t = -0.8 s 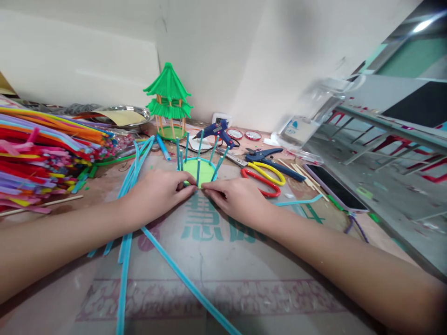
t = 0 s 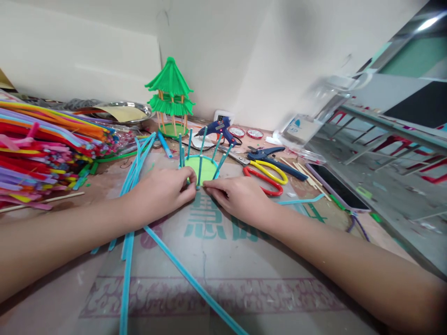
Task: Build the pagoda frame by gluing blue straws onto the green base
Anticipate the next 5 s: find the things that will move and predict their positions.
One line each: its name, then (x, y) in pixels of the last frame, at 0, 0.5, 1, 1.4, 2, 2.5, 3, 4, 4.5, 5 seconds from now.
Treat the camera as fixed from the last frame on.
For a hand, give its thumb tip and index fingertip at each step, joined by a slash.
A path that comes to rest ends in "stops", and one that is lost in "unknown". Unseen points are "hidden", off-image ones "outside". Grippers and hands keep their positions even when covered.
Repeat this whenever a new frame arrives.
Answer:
dark blue hot glue gun: (219, 127) (219, 127) (219, 127) (219, 127) (262, 108) (252, 179) (242, 187) (240, 193) stops
right hand: (209, 189)/(202, 188) (210, 189)/(204, 188) (241, 143)/(240, 133) (223, 140)/(225, 137) (246, 126)/(246, 132) (237, 193)/(242, 191) (230, 202)/(241, 196) stops

